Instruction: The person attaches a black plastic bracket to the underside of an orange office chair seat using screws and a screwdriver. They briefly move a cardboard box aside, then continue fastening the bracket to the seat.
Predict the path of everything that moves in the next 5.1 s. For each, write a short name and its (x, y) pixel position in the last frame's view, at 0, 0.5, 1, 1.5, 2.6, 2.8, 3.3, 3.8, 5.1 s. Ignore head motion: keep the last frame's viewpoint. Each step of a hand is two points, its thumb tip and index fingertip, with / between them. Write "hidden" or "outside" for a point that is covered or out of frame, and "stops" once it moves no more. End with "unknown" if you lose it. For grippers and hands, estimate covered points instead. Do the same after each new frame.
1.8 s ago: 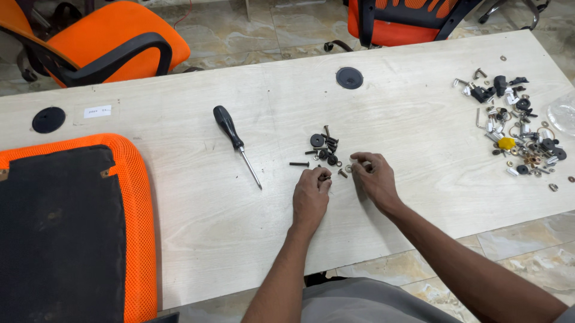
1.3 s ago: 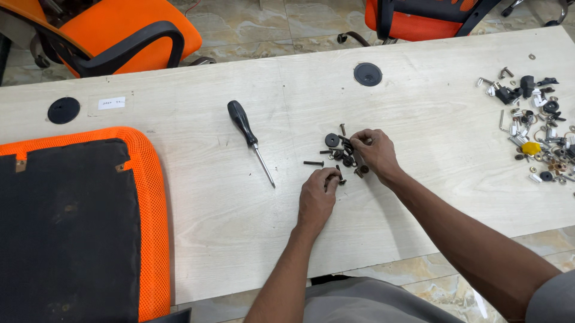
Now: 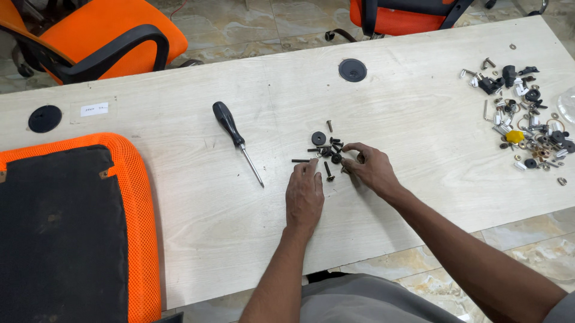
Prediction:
short bronze screw: (345, 170) (346, 185) (365, 191) (360, 185) outside outside outside outside outside
small metal washer: hidden hidden (357, 168) (343, 177) outside outside outside outside outside
left hand: (319, 176)/(315, 159) (316, 173)/(310, 159) (324, 190)/(317, 176) (313, 191)/(311, 183) outside outside outside outside outside
right hand: (346, 162)/(347, 154) (347, 163)/(346, 166) (356, 193)/(360, 194) (344, 179)/(346, 178) outside outside outside outside outside

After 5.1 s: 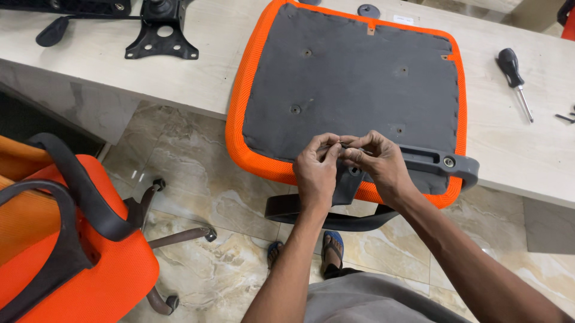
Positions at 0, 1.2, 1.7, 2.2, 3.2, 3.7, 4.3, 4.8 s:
short bronze screw: (343, 146) (384, 161) (379, 167) (380, 167) (353, 166) stops
left hand: (340, 145)/(340, 139) (361, 189)/(347, 152) (356, 188)/(344, 154) (355, 186)/(345, 154) (360, 193)/(337, 164) (321, 169)/(278, 181) (318, 168)/(286, 184) (321, 169)/(266, 179)
right hand: (352, 149)/(358, 146) (387, 162)/(385, 159) (389, 170)/(388, 169) (390, 170)/(388, 168) (359, 165)/(359, 161) (353, 161)/(358, 155) (354, 165)/(355, 161) (356, 163)/(358, 153)

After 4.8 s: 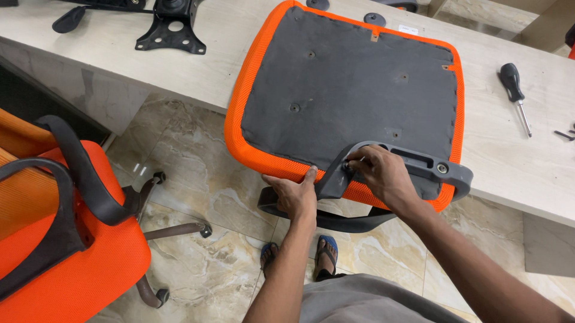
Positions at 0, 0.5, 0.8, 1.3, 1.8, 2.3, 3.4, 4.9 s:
left hand: (315, 169)/(260, 175) (331, 164)/(324, 141) (349, 181)/(344, 157) (357, 188)/(341, 151) (357, 188)/(338, 147) (356, 187)/(337, 145) stops
right hand: (348, 164)/(351, 155) (348, 166)/(352, 155) (347, 166)/(359, 164) (348, 167)/(355, 159) (349, 168)/(354, 158) (347, 164)/(355, 163) (341, 171)/(350, 160) (340, 166)/(349, 155)

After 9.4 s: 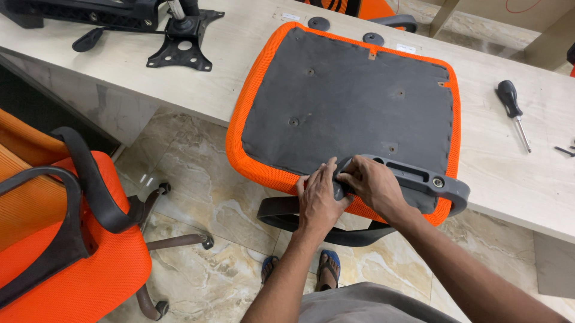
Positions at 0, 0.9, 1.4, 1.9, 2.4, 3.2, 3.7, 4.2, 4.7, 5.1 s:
black-handled screwdriver: (514, 112) (514, 112) (514, 112) (514, 112) (514, 112) (510, 109) (489, 81) (393, 112) (374, 114) (362, 123)
black plastic armrest bracket: (361, 183) (361, 183) (358, 184) (358, 184) (358, 184) (358, 184) (358, 184) (358, 184) (349, 183) (350, 180)
left hand: (350, 198)/(332, 158) (352, 198)/(332, 158) (384, 188)/(376, 153) (470, 184)/(476, 173) (511, 174)/(509, 161) (518, 173)/(494, 158) (483, 152)/(466, 150) (380, 178)/(369, 183) (333, 183)/(317, 164) (335, 181)/(318, 163)
right hand: (344, 179)/(352, 176) (346, 178)/(350, 173) (391, 183)/(397, 169) (484, 190)/(480, 185) (515, 170)/(505, 172) (509, 136)/(511, 138) (471, 123)/(470, 119) (384, 144)/(378, 144) (357, 139)/(355, 138) (349, 147)/(345, 145)

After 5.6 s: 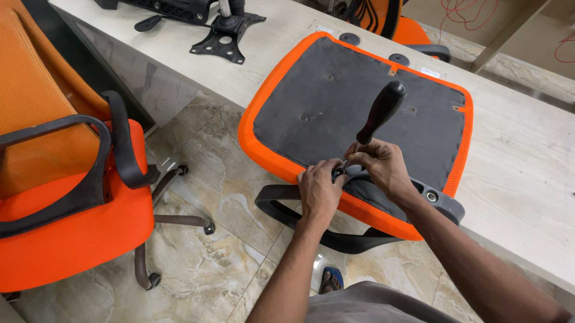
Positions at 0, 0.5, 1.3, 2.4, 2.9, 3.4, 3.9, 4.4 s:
black-handled screwdriver: (367, 135) (349, 136) (350, 129) (357, 131) (356, 129) (364, 124) (365, 131) (359, 135)
left hand: (346, 177)/(339, 163) (341, 162)/(345, 166) (345, 159)/(344, 159) (349, 163)/(349, 158) stops
right hand: (350, 157)/(349, 157) (343, 153)/(339, 155) (342, 144)/(344, 141) (350, 135)/(347, 123) (344, 137)/(356, 127) (349, 136)/(354, 121) (359, 137)/(354, 125) (350, 146)/(358, 135)

